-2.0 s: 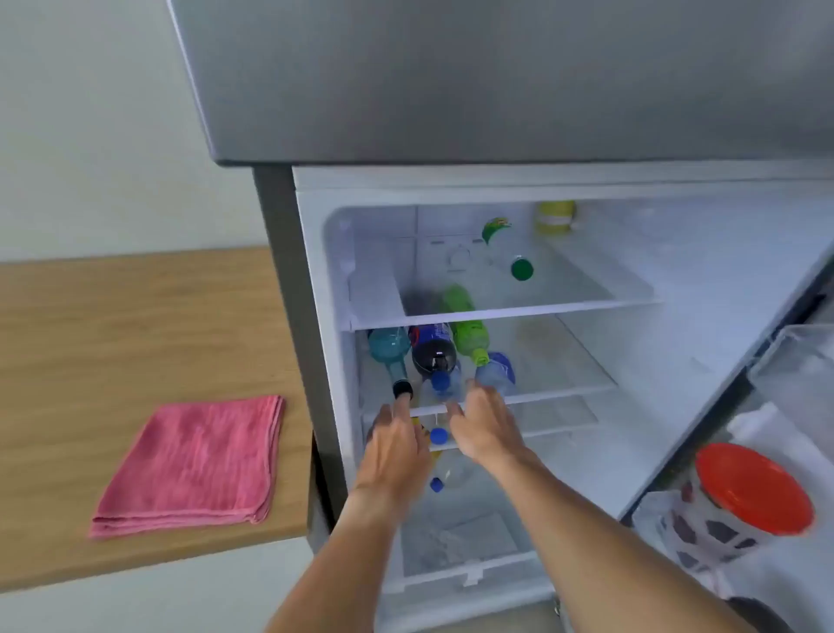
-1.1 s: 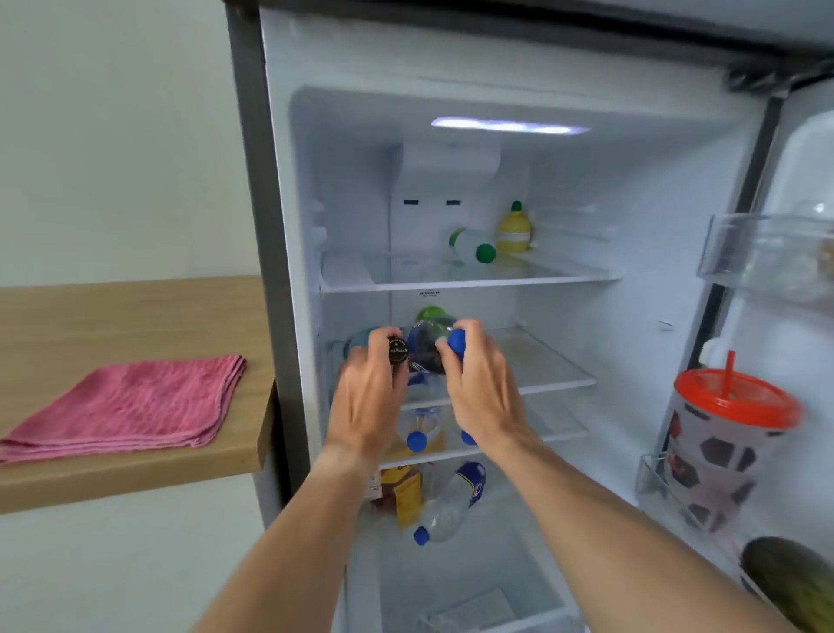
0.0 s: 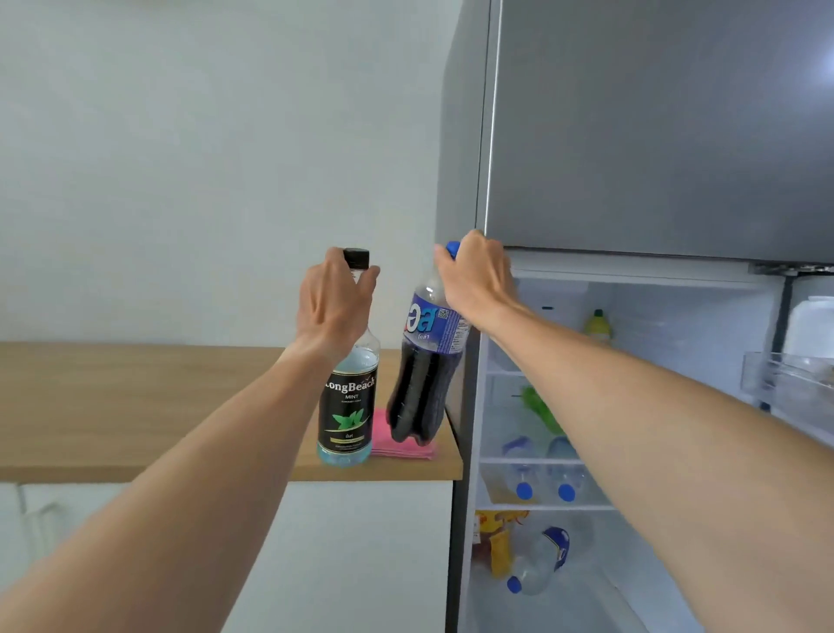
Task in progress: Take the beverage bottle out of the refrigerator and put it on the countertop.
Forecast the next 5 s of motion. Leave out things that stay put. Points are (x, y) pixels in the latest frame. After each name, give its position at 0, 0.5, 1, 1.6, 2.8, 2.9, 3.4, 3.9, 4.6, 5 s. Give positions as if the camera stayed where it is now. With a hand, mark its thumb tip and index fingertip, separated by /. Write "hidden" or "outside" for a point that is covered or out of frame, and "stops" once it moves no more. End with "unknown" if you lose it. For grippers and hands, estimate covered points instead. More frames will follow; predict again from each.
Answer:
mint syrup bottle with black cap: (348, 378) (302, 346) stops
cola bottle with blue cap: (430, 350) (354, 338) stops
green tea bottle: (542, 407) (542, 407) (542, 407) (542, 407) (558, 406) (558, 406) (578, 408) (576, 362) (312, 377) (288, 372)
left hand: (369, 261)/(355, 253) (308, 270)/(297, 261) (312, 285)/(292, 282) (410, 352)/(405, 341) (505, 441)/(487, 435) (508, 442)/(488, 436) (533, 439)/(513, 424) (492, 418)/(474, 411) (278, 434)/(254, 437) (270, 440)/(243, 451)
right hand: (449, 242)/(462, 263) (352, 268)/(363, 275) (342, 282)/(353, 271) (460, 377)/(453, 361) (561, 422)/(579, 413) (561, 418)/(576, 409) (577, 379)/(589, 380) (583, 286)/(593, 285) (306, 299)/(320, 306) (301, 318)/(316, 317)

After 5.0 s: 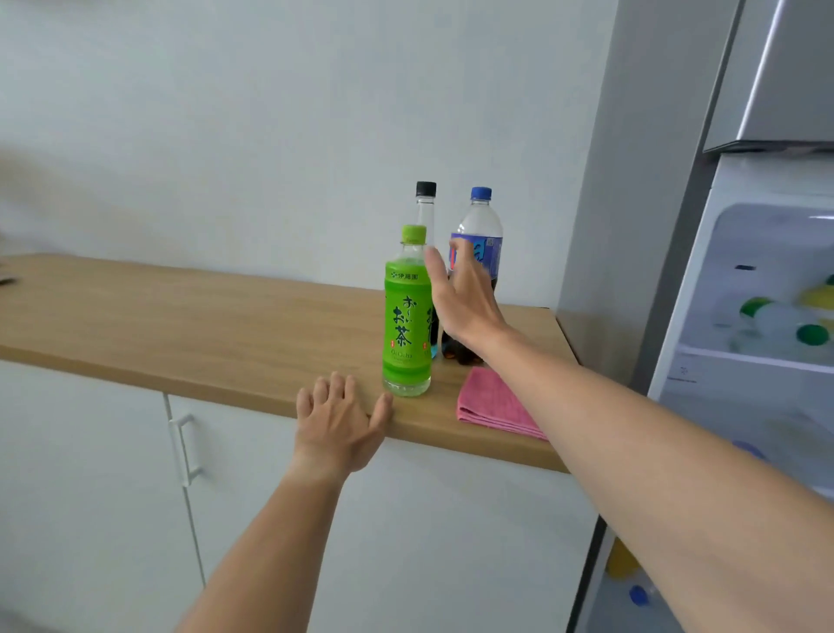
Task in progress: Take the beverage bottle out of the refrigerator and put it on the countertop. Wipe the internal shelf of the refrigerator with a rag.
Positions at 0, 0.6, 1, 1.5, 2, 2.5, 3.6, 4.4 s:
pink rag: (495, 403) (526, 417) (654, 476) (833, 482) (720, 439) (725, 415) (764, 456) (718, 427)
left hand: (385, 392)/(356, 398) (447, 441)/(410, 422) (632, 508)/(594, 481) (743, 473)/(710, 455) (681, 426)/(647, 413) (681, 424)/(648, 405) (679, 425)/(648, 411) (679, 423)/(647, 413)
right hand: (429, 251)/(444, 254) (500, 421)/(501, 397) (687, 508)/(657, 464) outside/(823, 454) (710, 428)/(710, 412) (714, 409)/(723, 396) (737, 445)/(747, 428) (708, 423)/(713, 408)

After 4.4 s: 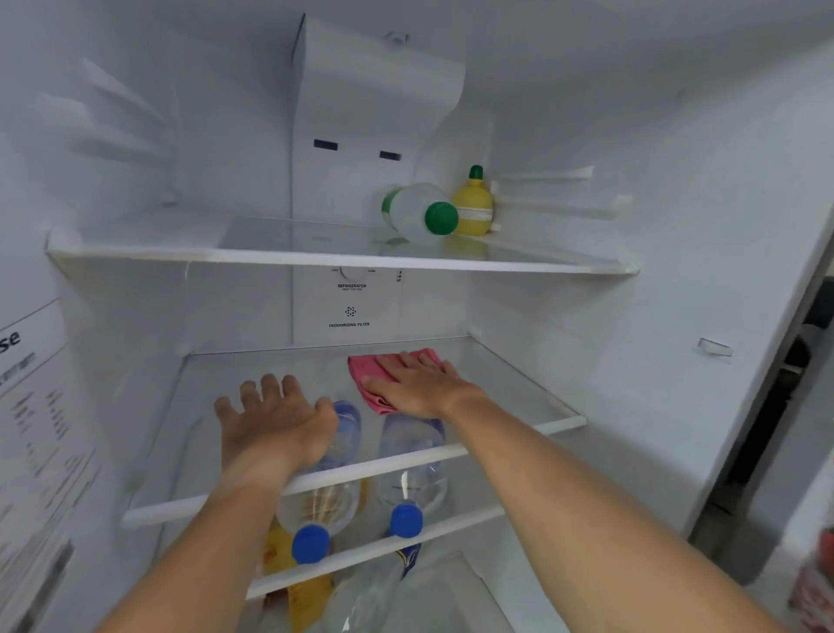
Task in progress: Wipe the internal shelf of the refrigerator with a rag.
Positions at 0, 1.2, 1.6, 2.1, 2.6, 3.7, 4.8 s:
pink rag: (395, 375) (336, 429) (510, 398) (272, 371) (467, 371) (416, 423) (484, 388)
left hand: (321, 394)/(291, 386) (242, 422)/(234, 414) (239, 426)/(230, 416) (250, 421)/(220, 392) (247, 419)/(221, 401) (240, 424)/(223, 418) (245, 419)/(218, 403)
right hand: (367, 379)/(381, 353) (282, 445)/(308, 396) (482, 398)/(503, 374) (252, 378)/(263, 353) (439, 370)/(461, 352) (375, 429)/(390, 389) (451, 391)/(478, 367)

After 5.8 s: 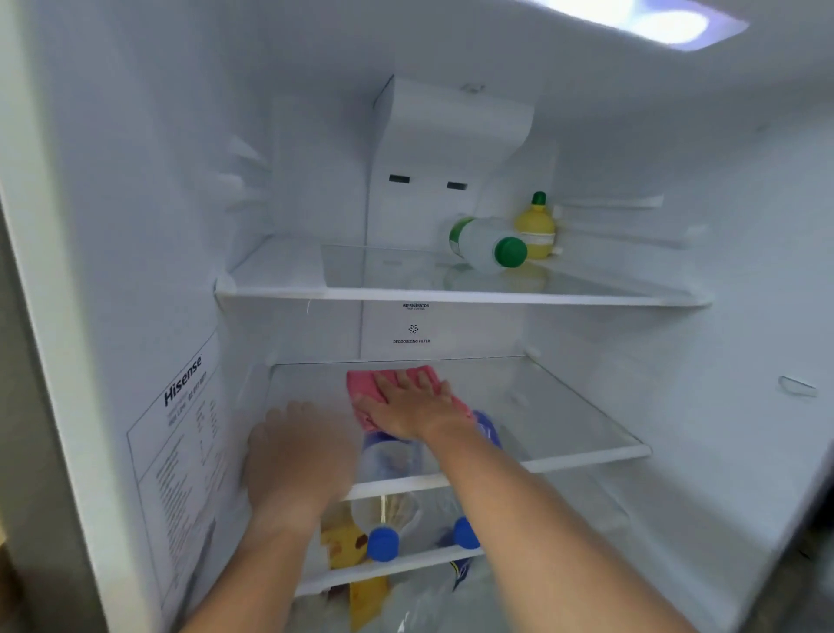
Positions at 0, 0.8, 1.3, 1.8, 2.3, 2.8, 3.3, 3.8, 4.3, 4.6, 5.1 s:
pink rag: (399, 393) (508, 370) (455, 422) (542, 398) (437, 440) (543, 427) (501, 441) (385, 418) (536, 413) (417, 423) (542, 412)
left hand: (328, 431)/(307, 411) (320, 433)/(314, 434) (325, 427)/(308, 417) (321, 425)/(307, 425) (327, 430)/(301, 415) (326, 433)/(299, 411) (327, 425)/(302, 415) (328, 416)/(301, 410) (324, 423)/(304, 425) (332, 411)/(306, 415) (338, 414)/(304, 410)
right hand: (361, 398)/(379, 371) (491, 369)/(522, 355) (419, 432)/(439, 395) (528, 400)/(548, 381) (398, 447)/(414, 409) (510, 425)/(529, 402) (487, 449)/(489, 417) (358, 429)/(371, 395) (501, 418)/(520, 390) (374, 438)/(389, 400) (497, 410)/(509, 386)

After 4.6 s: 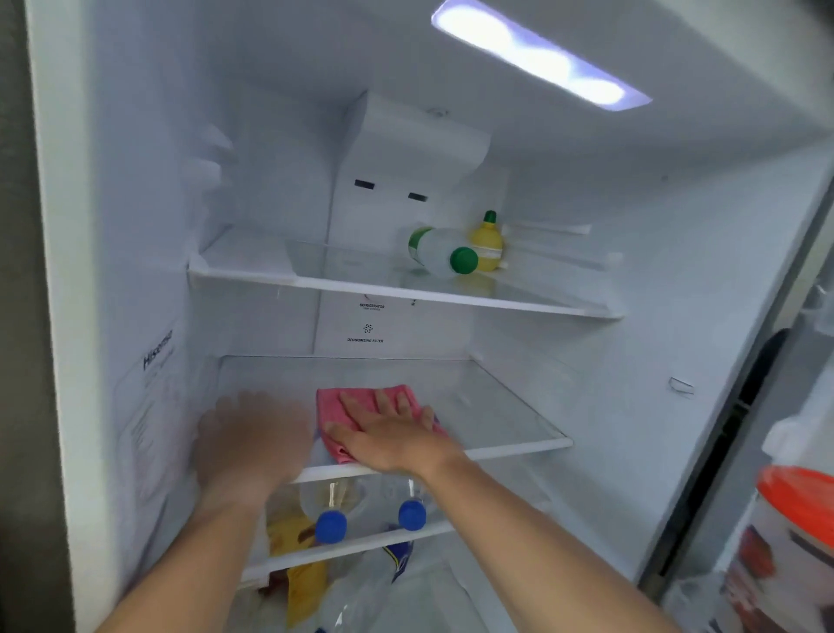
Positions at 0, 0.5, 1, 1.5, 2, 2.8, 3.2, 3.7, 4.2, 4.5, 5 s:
pink rag: (369, 415) (483, 408) (304, 372) (474, 386) (365, 433) (376, 439) (471, 426) (368, 438) (386, 434) (445, 421) (436, 433)
left hand: (286, 400)/(258, 405) (292, 403)/(256, 400) (282, 418)/(257, 402) (283, 420)/(257, 403) (290, 404)/(262, 404) (283, 410)/(260, 406) (290, 411)/(258, 408) (301, 412)/(256, 398) (290, 411)/(254, 406) stops
right hand: (327, 427)/(342, 393) (443, 405)/(455, 385) (282, 380)/(284, 361) (456, 390)/(457, 387) (311, 449)/(312, 409) (325, 443)/(322, 408) (434, 419)/(441, 395) (340, 440)/(340, 403) (334, 430)/(350, 398) (408, 415)/(410, 397) (366, 443)/(393, 400)

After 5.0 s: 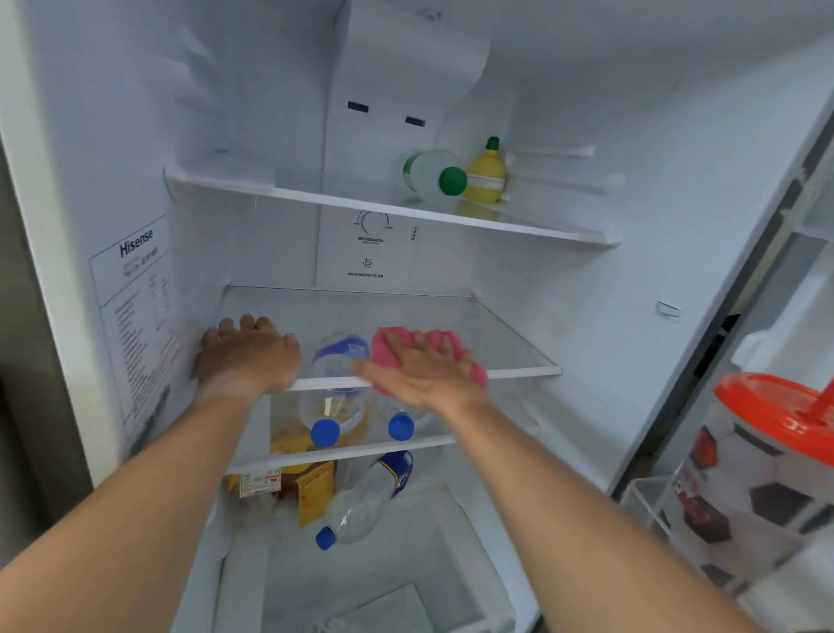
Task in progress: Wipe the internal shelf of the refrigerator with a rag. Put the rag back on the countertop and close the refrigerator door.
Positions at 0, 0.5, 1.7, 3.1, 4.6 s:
pink rag: (425, 355) (350, 377) hidden outside outside
lower refrigerator door: (775, 385) (775, 385) (775, 385) (775, 385) outside
left hand: (281, 330)/(258, 332) (284, 373)/(288, 347) unknown
right hand: (356, 360)/(386, 326) (342, 419)/(308, 370) unknown

